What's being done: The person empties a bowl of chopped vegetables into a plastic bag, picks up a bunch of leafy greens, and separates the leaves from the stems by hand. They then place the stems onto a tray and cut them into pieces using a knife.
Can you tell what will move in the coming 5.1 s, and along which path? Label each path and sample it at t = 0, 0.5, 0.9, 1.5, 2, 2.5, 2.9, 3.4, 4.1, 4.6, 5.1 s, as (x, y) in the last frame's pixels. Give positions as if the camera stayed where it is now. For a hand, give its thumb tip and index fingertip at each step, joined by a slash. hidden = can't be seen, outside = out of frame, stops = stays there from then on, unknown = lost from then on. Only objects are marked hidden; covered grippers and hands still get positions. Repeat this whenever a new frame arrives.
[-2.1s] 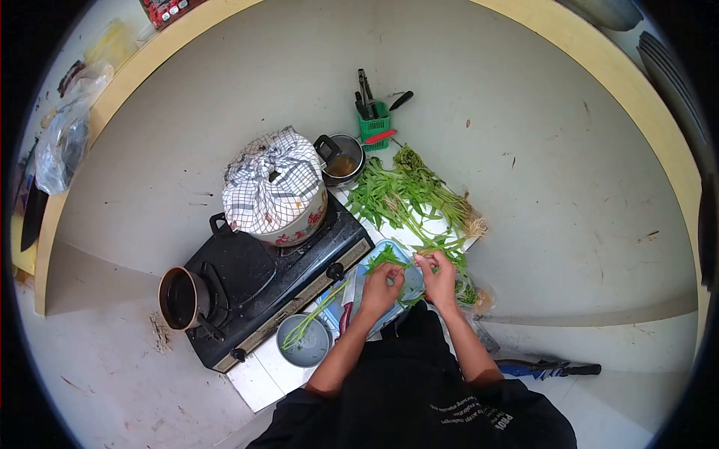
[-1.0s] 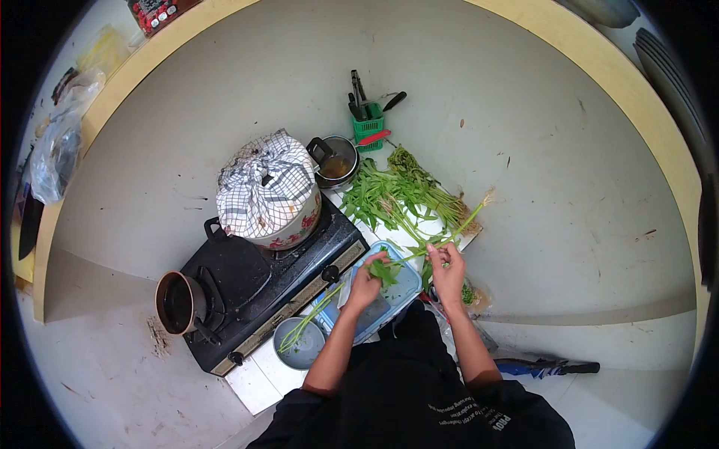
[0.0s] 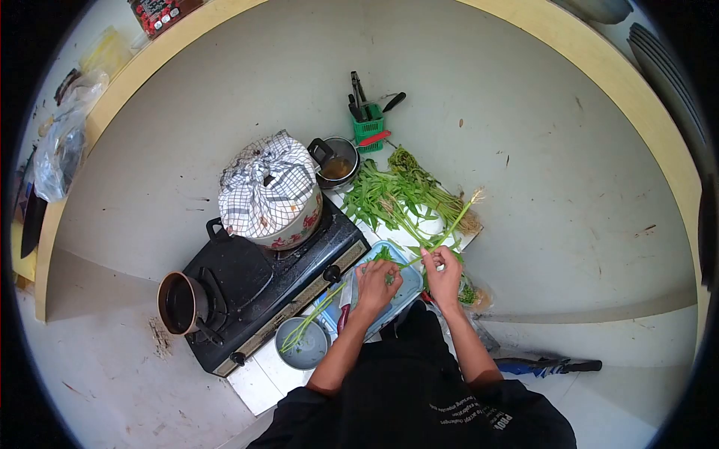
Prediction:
water spinach stalk: (429, 250) (456, 242) (447, 246) (439, 251) (436, 253) (425, 261) (432, 256) (420, 266) (442, 251) (441, 254) (450, 250)
left hand: (397, 277)/(395, 273) (374, 263)/(374, 260) (392, 262)/(392, 252) (399, 275)/(398, 270) (398, 277)/(396, 272) (397, 286)/(392, 283) (395, 282)/(395, 281) (380, 281)/(377, 280) (399, 274)/(400, 270) (403, 282)/(400, 282) (401, 283)/(400, 284)
right hand: (425, 251)/(431, 257) (454, 238)/(456, 247) (444, 244)/(447, 251) (436, 250)/(439, 251) (435, 254)/(438, 254) (419, 267)/(426, 264) (432, 260)/(435, 257) (417, 270)/(419, 267) (441, 254)/(444, 253) (440, 256)/(443, 254) (448, 253)/(450, 251)

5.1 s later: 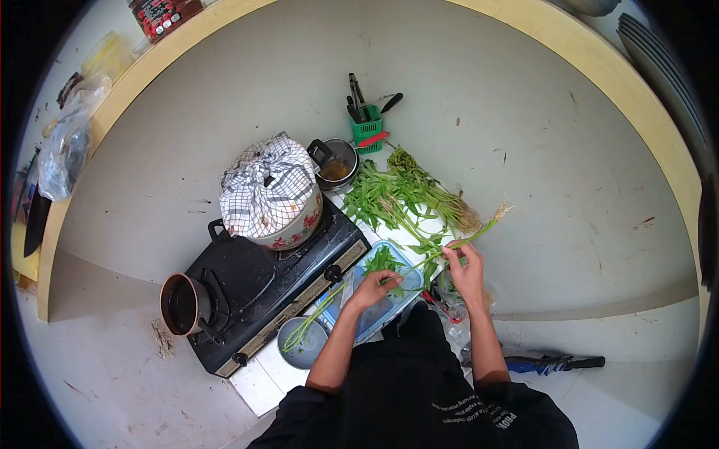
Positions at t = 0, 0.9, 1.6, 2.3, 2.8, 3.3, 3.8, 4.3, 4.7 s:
water spinach stalk: (449, 247) (462, 238) (454, 244) (459, 242) (451, 245) (452, 247) (473, 242) (453, 250) (426, 259)
left hand: (401, 282)/(401, 282) (379, 278)/(381, 280) (395, 265)/(397, 258) (389, 263)/(394, 260) (385, 268)/(390, 268) (387, 279)/(391, 279) (369, 273)/(373, 270) (379, 257)/(378, 250) (377, 254)/(376, 248)
right hand: (447, 250)/(448, 248) (457, 238)/(458, 237) (451, 244)/(454, 246) (457, 242)/(457, 243) (449, 244)/(449, 246) (451, 246)/(452, 247) (473, 242)/(473, 241) (438, 260)/(438, 258) (404, 275)/(404, 271)

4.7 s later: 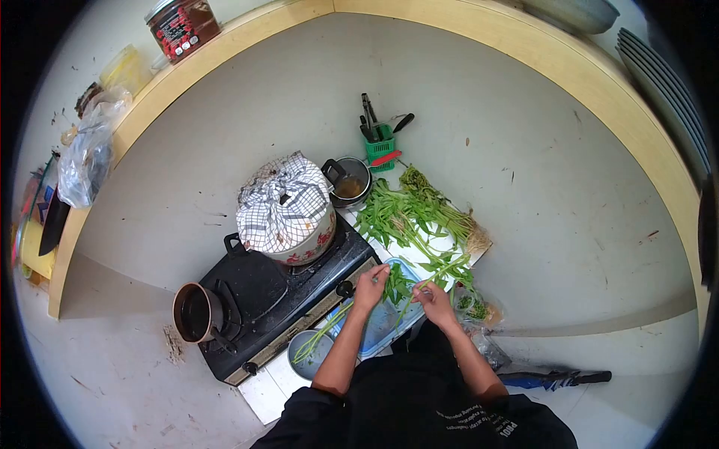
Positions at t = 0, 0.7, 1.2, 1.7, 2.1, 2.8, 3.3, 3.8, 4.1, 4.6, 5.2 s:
knife with dark red handle: (359, 314) (356, 323) (358, 321) (365, 321) (387, 317) (409, 298) (410, 295) (411, 292) (407, 294) (404, 297) (399, 322)
bare green stems: (324, 332) (323, 304) (319, 328) (315, 323) (318, 320) (379, 326) (383, 333) (383, 334) (381, 333) (372, 327) (364, 329)
left hand: (388, 272)/(387, 265) (323, 303)/(323, 304) (327, 326)/(318, 322) (317, 321)/(313, 320) (321, 320)/(320, 324) (383, 323)/(384, 328) (385, 331)/(390, 335) (383, 330)/(390, 338) (384, 321)/(391, 332) (380, 320)/(379, 322) (377, 315)/(375, 316)
right hand: (414, 292)/(414, 288) (355, 338)/(369, 337) (348, 333)/(358, 341) (362, 332)/(366, 340) (387, 330)/(389, 337) (393, 312)/(397, 310) (394, 309)/(397, 306) (396, 306)/(398, 304) (392, 309)/(394, 308) (401, 307)/(404, 308) (404, 332)/(411, 330)

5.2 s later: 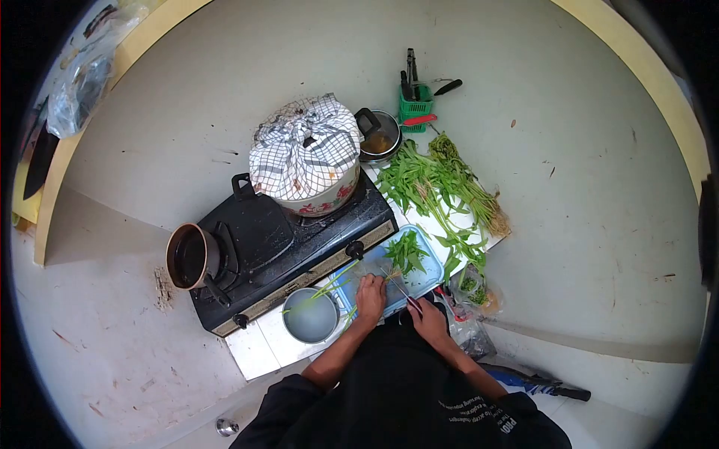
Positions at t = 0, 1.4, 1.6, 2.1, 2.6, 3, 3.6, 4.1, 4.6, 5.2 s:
knife with dark red handle: (407, 295) (407, 299) (407, 298) (409, 300) (403, 290) (377, 279) (366, 274) (367, 275) (373, 277) (367, 302)
bare green stems: (368, 295) (369, 295) (368, 295) (335, 308) (324, 290) stops
left hand: (384, 284)/(382, 284) (386, 284)/(385, 281) (385, 283)/(383, 280) (367, 286)/(366, 281) (361, 283)/(358, 272) (374, 286)/(376, 282) (367, 285)/(366, 283) (367, 285)/(367, 289) (374, 288)/(372, 292) (370, 314)/(369, 316)
right hand: (411, 307)/(417, 306) (410, 310)/(418, 310) (410, 310)/(418, 310) (413, 313)/(419, 314) (402, 305)/(404, 302) (375, 288)/(376, 281) (396, 283)/(387, 273) (454, 292)/(449, 283) (502, 294)/(501, 286) (434, 283)/(434, 278)

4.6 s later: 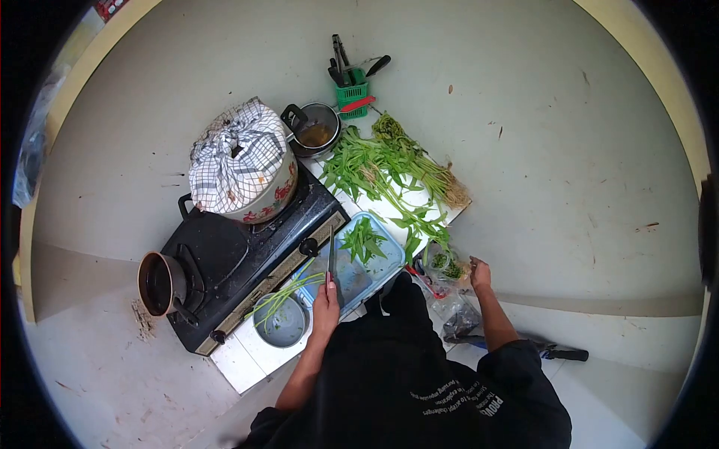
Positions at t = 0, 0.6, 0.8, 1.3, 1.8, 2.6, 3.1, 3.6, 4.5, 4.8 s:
knife with dark red handle: (329, 272) (329, 297) (328, 313) (326, 344) (291, 349) (347, 311) (347, 311) (344, 299) (338, 314) (331, 318)
bare green stems: (288, 290) (288, 290) (288, 290) (280, 298) (304, 293) (324, 291) (318, 292) (300, 280) stops
left hand: (331, 283)/(333, 287) (332, 310)/(335, 312) (333, 324)/(339, 327) (333, 353)/(343, 352) (301, 358)/(310, 356) (352, 322)/(351, 330) (352, 321)/(350, 329) (350, 309)/(345, 316) (344, 326)/(343, 328) (337, 331)/(337, 332)
right hand: (473, 266)/(471, 257) (392, 267)/(392, 263) (336, 284)/(332, 271) (315, 279)/(310, 276) (354, 282)/(348, 279) (369, 281)/(364, 273) (360, 283)/(352, 281) (361, 281)/(352, 280) (376, 266)/(372, 262) (332, 278)/(326, 273)

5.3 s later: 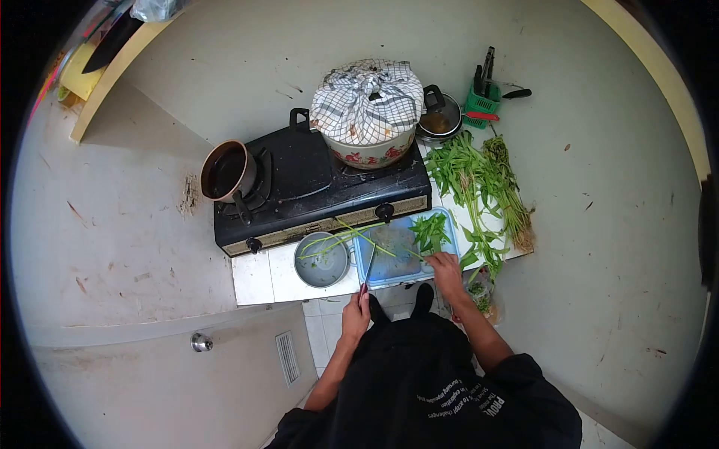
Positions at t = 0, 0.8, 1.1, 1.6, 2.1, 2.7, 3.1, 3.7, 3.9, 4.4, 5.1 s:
knife with dark red handle: (365, 283) (359, 284) (373, 284) (379, 282) (385, 273) (379, 277) (369, 279) (360, 281) (357, 280) (341, 288) (373, 277)
bare green stems: (365, 238) (365, 245) (372, 249) (371, 250) (381, 237) (381, 237) (382, 238) (427, 257) (437, 260) stops
thin bare green stems: (340, 235) (340, 235) (340, 235) (340, 235) (340, 235) (340, 235) (340, 235) (340, 235) (340, 235) (342, 229) (381, 250)
left hand: (367, 294)/(365, 298) (361, 295)/(358, 297) (373, 295)/(368, 298) (378, 293)/(371, 297) (384, 284)/(374, 286) (378, 290)/(374, 287) (370, 288)/(367, 292) (362, 292)/(359, 296) (359, 292)/(357, 296) (345, 299)/(345, 305) (374, 289)/(366, 294)
right hand: (435, 267)/(427, 259) (406, 262)/(397, 254) (414, 269)/(407, 262) (415, 270)/(404, 262) (414, 270)/(404, 260) (437, 263)/(434, 254) (394, 248)/(391, 240) (431, 261)/(431, 249) (376, 251)/(373, 234) (374, 242)/(374, 240) (411, 268)/(412, 255)

